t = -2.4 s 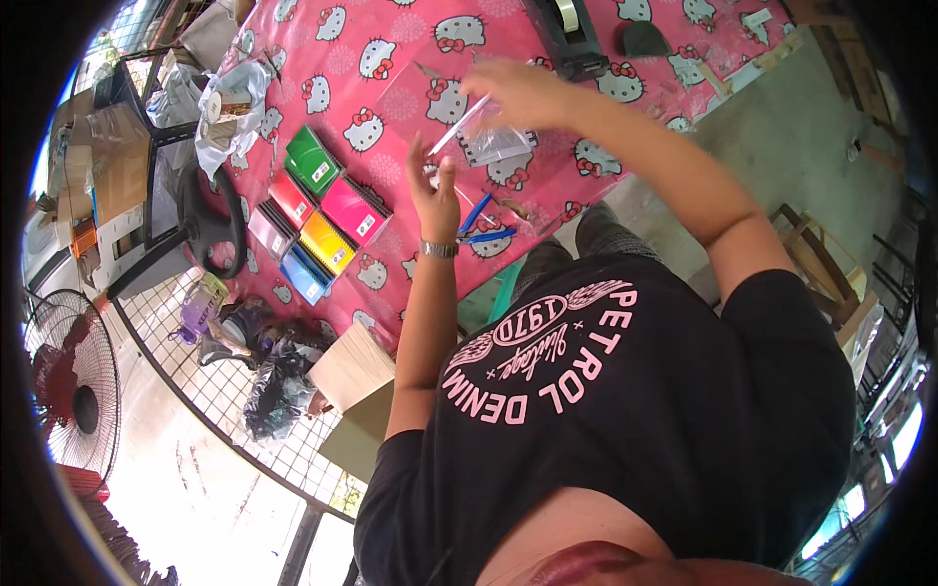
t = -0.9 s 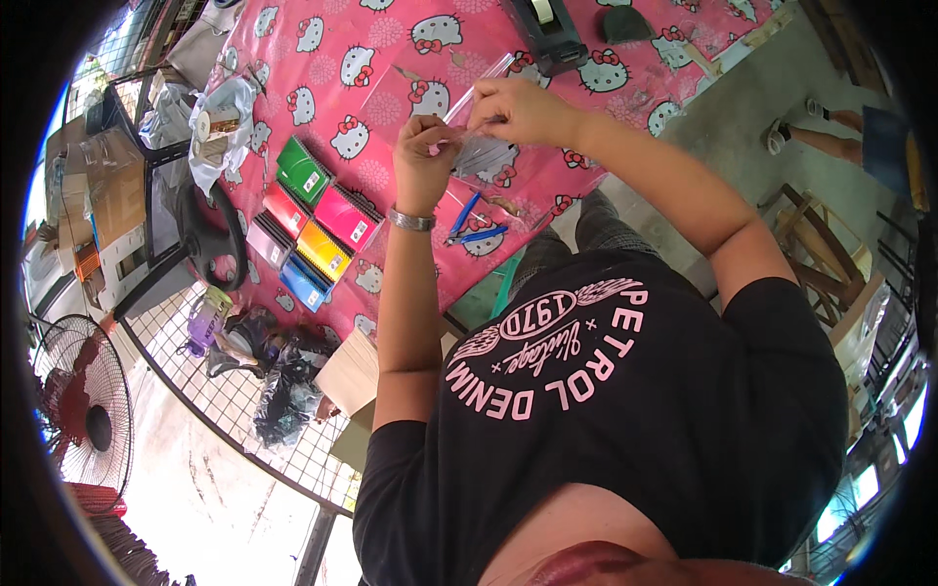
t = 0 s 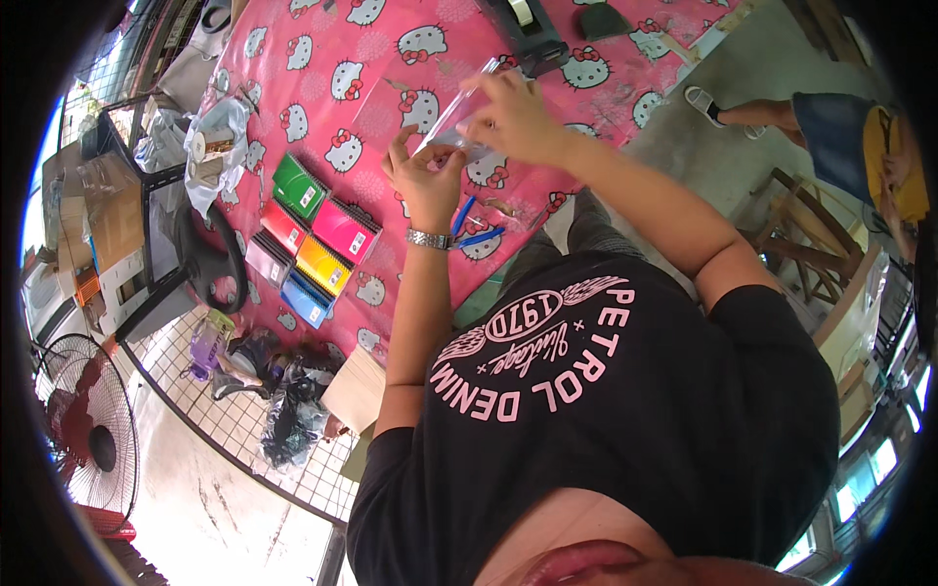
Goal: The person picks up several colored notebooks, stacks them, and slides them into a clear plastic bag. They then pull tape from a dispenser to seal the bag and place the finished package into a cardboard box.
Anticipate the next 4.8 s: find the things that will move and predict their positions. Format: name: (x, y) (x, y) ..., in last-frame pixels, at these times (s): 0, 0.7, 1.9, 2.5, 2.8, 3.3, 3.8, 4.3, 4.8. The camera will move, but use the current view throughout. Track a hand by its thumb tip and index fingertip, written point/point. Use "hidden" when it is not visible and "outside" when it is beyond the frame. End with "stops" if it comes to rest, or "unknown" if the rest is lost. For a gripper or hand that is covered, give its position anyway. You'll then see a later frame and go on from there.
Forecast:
plastic-wrapped notebook pack: (466, 135) (474, 140) outside outside stops
purple spiral notebook: (265, 259) (265, 259) (265, 259) (265, 259) (270, 249) (248, 271) (290, 268) (348, 265) hidden
red spiral notebook: (281, 226) (281, 226) (281, 226) (281, 226) (281, 226) (279, 222) (337, 255) (351, 287) (366, 270)
green spiral notebook: (298, 188) (298, 188) (298, 188) (298, 188) (298, 188) (298, 188) (298, 188) (287, 207) (353, 229)
left hand: (458, 154)/(451, 148) (452, 142)/(448, 127) (387, 171)/(391, 157) (263, 263)/(264, 261) (277, 256)/(277, 263) (260, 269)/(253, 267) (287, 291)/(304, 243) (341, 294)/(343, 278) (354, 274)/(354, 268)
right hand: (478, 116)/(484, 108) (513, 92)/(519, 97) outside (322, 111)/(314, 96) (289, 212)/(297, 200) (286, 211)/(288, 199) (277, 283)/(266, 281) (288, 211)/(278, 184) (339, 229)/(318, 219)

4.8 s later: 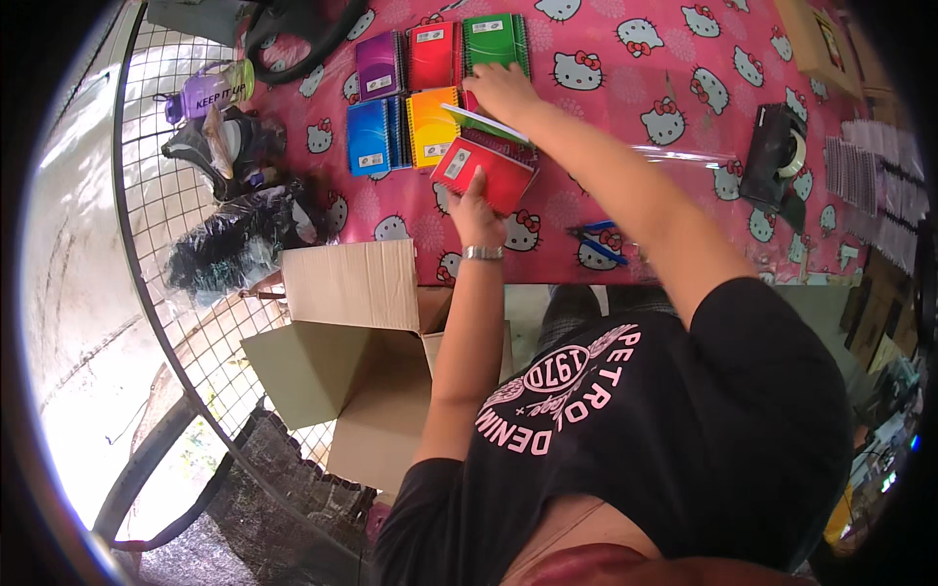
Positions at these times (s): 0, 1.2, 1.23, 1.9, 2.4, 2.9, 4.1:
red spiral notebook: (485, 174) (434, 198) (434, 194) hidden hidden hidden hidden
pink spiral notebook: (491, 117) (477, 188) (482, 197) (487, 225) (521, 275) hidden hidden
yellow spiral notebook: (432, 125) (432, 125) (432, 125) (446, 131) (474, 235) (515, 233) hidden
blue spiral notebook: (369, 136) (369, 136) (369, 136) (369, 136) (369, 157) (464, 240) (658, 197)
left hand: (470, 166)/(461, 159) (409, 214)/(452, 175) (413, 213)/(453, 175) (458, 221)/(475, 207) (444, 257)/(470, 221) (447, 225)/(471, 201) (650, 220)/(655, 170)
right hand: (481, 114)/(472, 85) (428, 140)/(384, 121) (419, 138)/(376, 125) (446, 129)/(410, 123) (349, 157)/(334, 149) (410, 203)/(399, 199) (652, 212)/(681, 175)

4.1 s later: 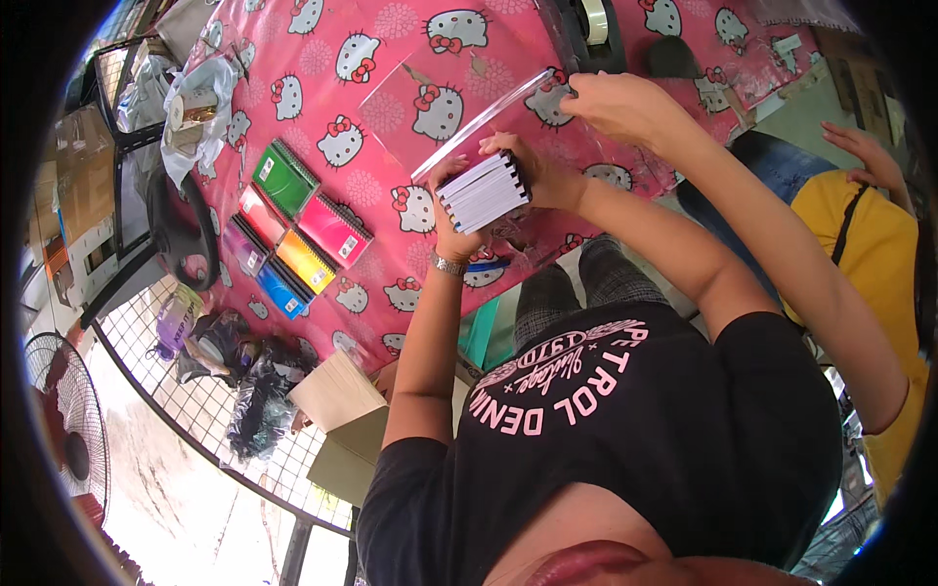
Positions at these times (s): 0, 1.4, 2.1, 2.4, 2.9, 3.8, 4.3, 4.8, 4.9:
blue spiral notebook: (482, 190) (470, 119) (472, 119) (472, 119) (472, 119) (469, 121) (452, 127) (465, 125) (456, 126)
clear plastic wrapper: (462, 110) (462, 110) (462, 110) (460, 139) (448, 142) (432, 104) (466, 111) (454, 92) (448, 94)
left hand: (506, 205)/(465, 164) (446, 113)/(435, 88) (456, 245)/(448, 236) (460, 248)/(451, 238) (441, 196)/(441, 189) (492, 158)/(485, 127) (445, 130)/(435, 95) (382, 65)/(384, 59) (409, 77)/(409, 63)
right hand: (496, 202)/(488, 149) (482, 164)/(485, 161) (488, 224)/(492, 217) (480, 208)/(483, 202) (532, 143)/(523, 138) (421, 59)/(421, 54) (464, 108)/(466, 104) (461, 114)/(459, 108) (469, 111)/(467, 104)

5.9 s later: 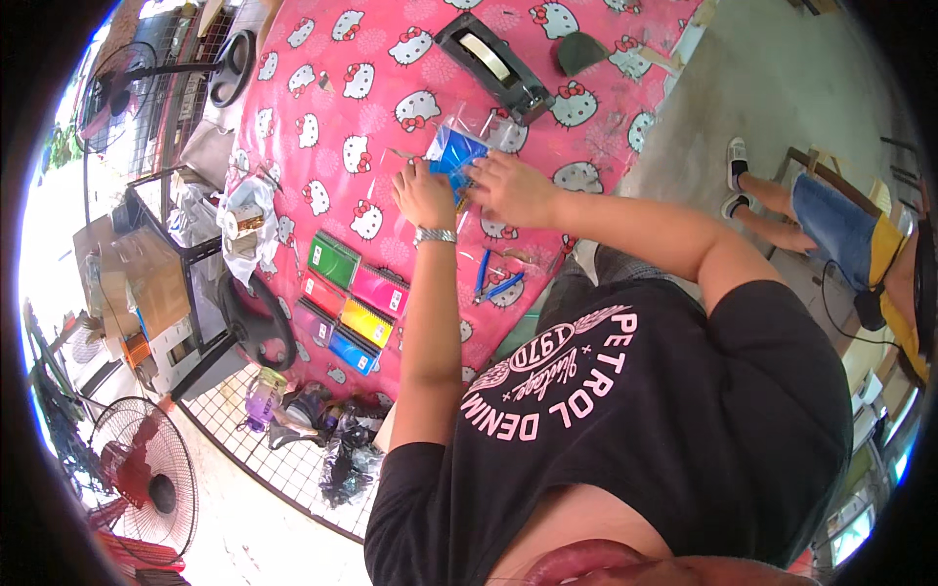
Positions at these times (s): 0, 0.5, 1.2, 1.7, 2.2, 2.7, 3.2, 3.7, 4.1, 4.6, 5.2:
blue spiral notebook: (456, 158) (450, 164) (444, 157) (448, 159) (446, 161) (448, 163) (445, 175) (447, 165) (454, 186) (473, 192) (471, 195)
clear plastic wrapper: (459, 148) (448, 154) (444, 150) (447, 151) (446, 156) (447, 159) (442, 176) (450, 161) (451, 176) (468, 179) (467, 189)
left hand: (434, 175)/(425, 165) (434, 167)/(432, 165) (438, 164)/(436, 162) (432, 174)/(436, 167) (450, 181)/(441, 163) (467, 187)/(446, 164) (467, 193)/(448, 171) (429, 175)/(406, 169) (376, 173)/(422, 182) (444, 202)/(454, 178) (449, 198)/(448, 180)
right hand: (483, 204)/(464, 182) (476, 225)/(440, 191) (457, 230)/(434, 191) (452, 230)/(439, 185) (523, 95)/(528, 87) (539, 144)/(543, 151) (458, 170)/(452, 155) (467, 187)/(482, 178) (480, 153)/(486, 172) (489, 181)/(466, 163) (481, 186)/(468, 172)

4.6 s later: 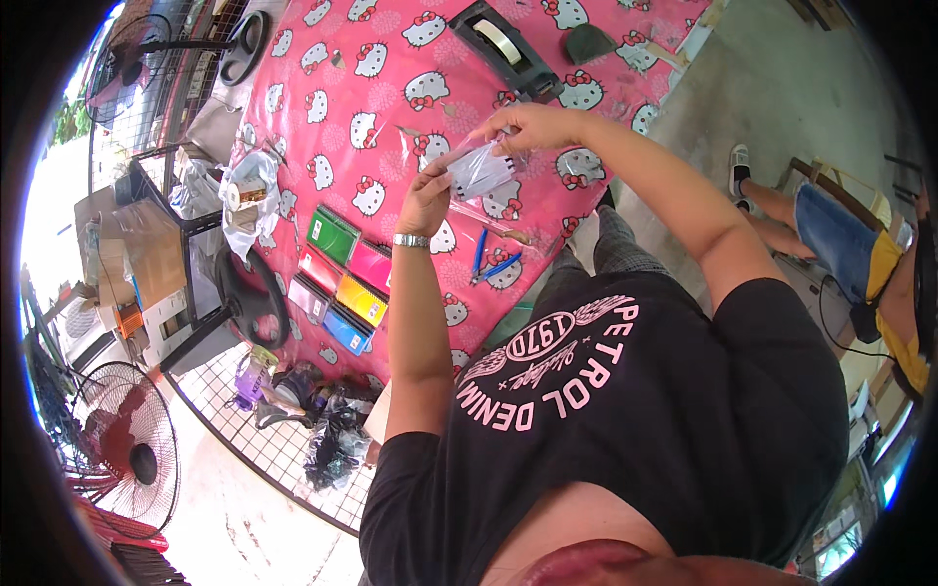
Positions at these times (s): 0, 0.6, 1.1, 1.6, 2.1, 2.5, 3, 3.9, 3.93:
blue spiral notebook: (478, 168) (475, 173) (485, 182) (480, 168) (475, 167) (477, 169) (476, 186) (480, 194) (479, 193)
clear plastic wrapper: (473, 158) (472, 167) (479, 171) (475, 160) (471, 165) (472, 167) (471, 187) stops
left hand: (448, 177)/(459, 155) (453, 175)/(453, 157) (469, 204)/(469, 176) (462, 182)/(452, 175) (462, 175)/(452, 159) (461, 173)/(453, 155) (487, 216)/(487, 213) (463, 205)/(443, 179) (457, 204)/(441, 180)
right hand: (494, 158)/(472, 140) (486, 163)/(474, 149) (507, 188)/(493, 167) (484, 150)/(492, 144) (552, 111)/(555, 116) (457, 149)/(471, 135) (454, 186)/(431, 156) (500, 197)/(485, 155) (499, 199)/(487, 158)

